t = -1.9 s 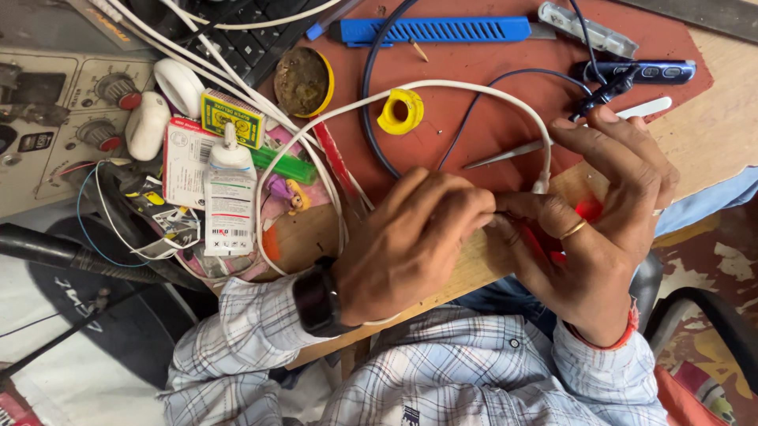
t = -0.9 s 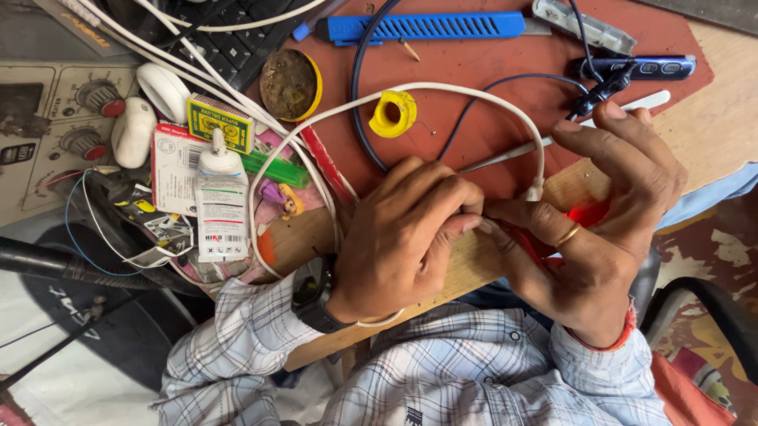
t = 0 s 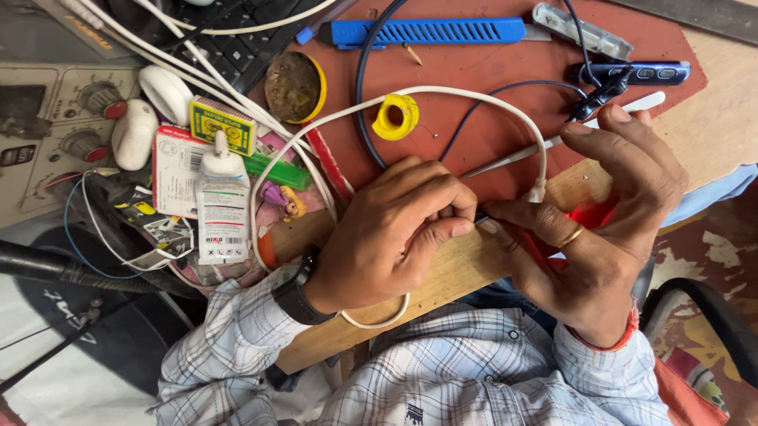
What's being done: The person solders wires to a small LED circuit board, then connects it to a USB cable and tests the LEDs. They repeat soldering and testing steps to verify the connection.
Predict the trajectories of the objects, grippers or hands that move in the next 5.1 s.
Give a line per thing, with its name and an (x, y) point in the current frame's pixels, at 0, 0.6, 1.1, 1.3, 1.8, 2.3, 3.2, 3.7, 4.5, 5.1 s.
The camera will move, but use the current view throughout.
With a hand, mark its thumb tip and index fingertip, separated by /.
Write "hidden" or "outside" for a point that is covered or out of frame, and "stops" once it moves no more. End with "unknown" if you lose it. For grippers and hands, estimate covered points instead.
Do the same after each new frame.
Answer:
thin blue wire with earbuds: (489, 93) (492, 88) (487, 87) (487, 85) (482, 84) (480, 86) (481, 97) (478, 91) (459, 111) (415, 118)
gray plastic casing half: (582, 32) (582, 32) (582, 32) (582, 32) (582, 32) (582, 32) (582, 32) (582, 32) (553, 37) (499, 56)
left hand: (464, 222)/(458, 215) (478, 238)/(464, 211) (485, 224)/(471, 206) (479, 219)/(469, 210) (478, 219)/(472, 214) (469, 212)/(466, 204) (460, 202)/(459, 191) (417, 197)/(448, 181) (372, 195)/(395, 175) (326, 187)/(333, 169)
right hand: (487, 220)/(506, 203) (490, 218)/(504, 196) (479, 211)/(504, 192) (479, 214)/(506, 194) (487, 215)/(513, 203) (480, 218)/(506, 196) (474, 225)/(508, 192) (481, 221)/(511, 191) stops

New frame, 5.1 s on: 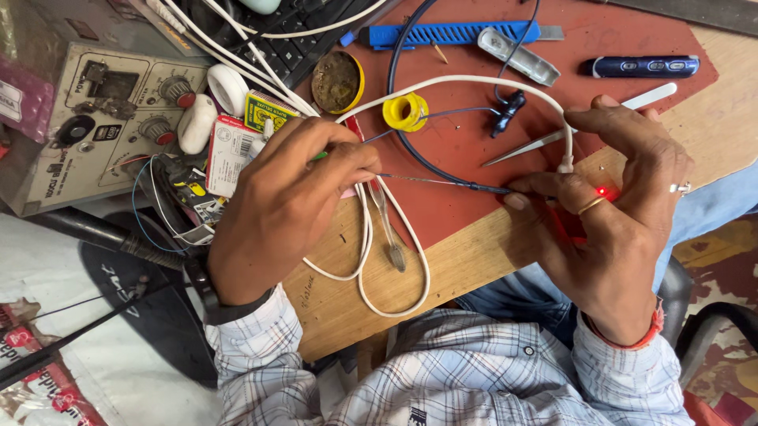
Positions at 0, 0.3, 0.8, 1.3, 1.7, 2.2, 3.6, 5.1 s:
small LED circuit board: (579, 191) (579, 189) (571, 187) (566, 190) (566, 190) (556, 187) hidden (592, 193)
thin blue wire with earbuds: (441, 114) (422, 141) (423, 126) (423, 101) (437, 81) stops
white USB cable: (431, 80) (431, 80) (431, 80) (431, 80) (431, 80) (431, 80) (432, 85) (453, 86)
left hand: (356, 173)/(364, 155) (335, 160)/(332, 144) (374, 158)/(369, 151) (394, 70)/outside (451, 203)/(462, 187) (449, 183)/(451, 165) (437, 193)/(467, 144) (517, 213)/(523, 189)
right hand: (508, 200)/(533, 181) (511, 199)/(528, 176) (507, 198)/(518, 173) (527, 212)/(553, 181) (555, 239)/(580, 237) (479, 203)/(486, 179) (509, 197)/(507, 183) (542, 214)/(556, 209)

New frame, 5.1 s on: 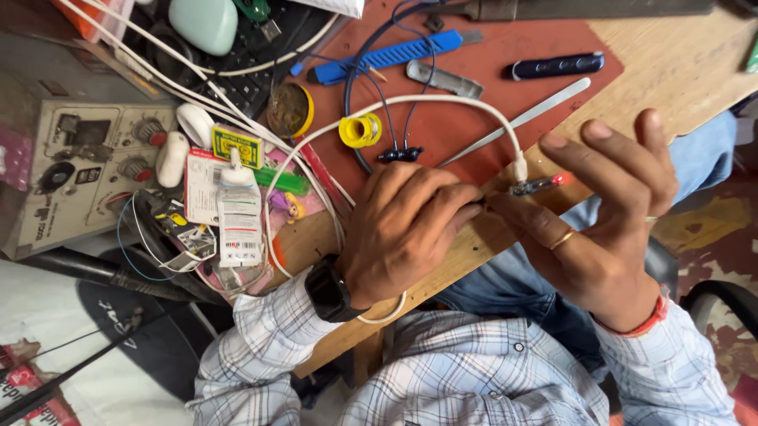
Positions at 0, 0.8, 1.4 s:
right hand: (496, 209)/(505, 203) (480, 218)/(496, 190) (538, 174)/(557, 134)

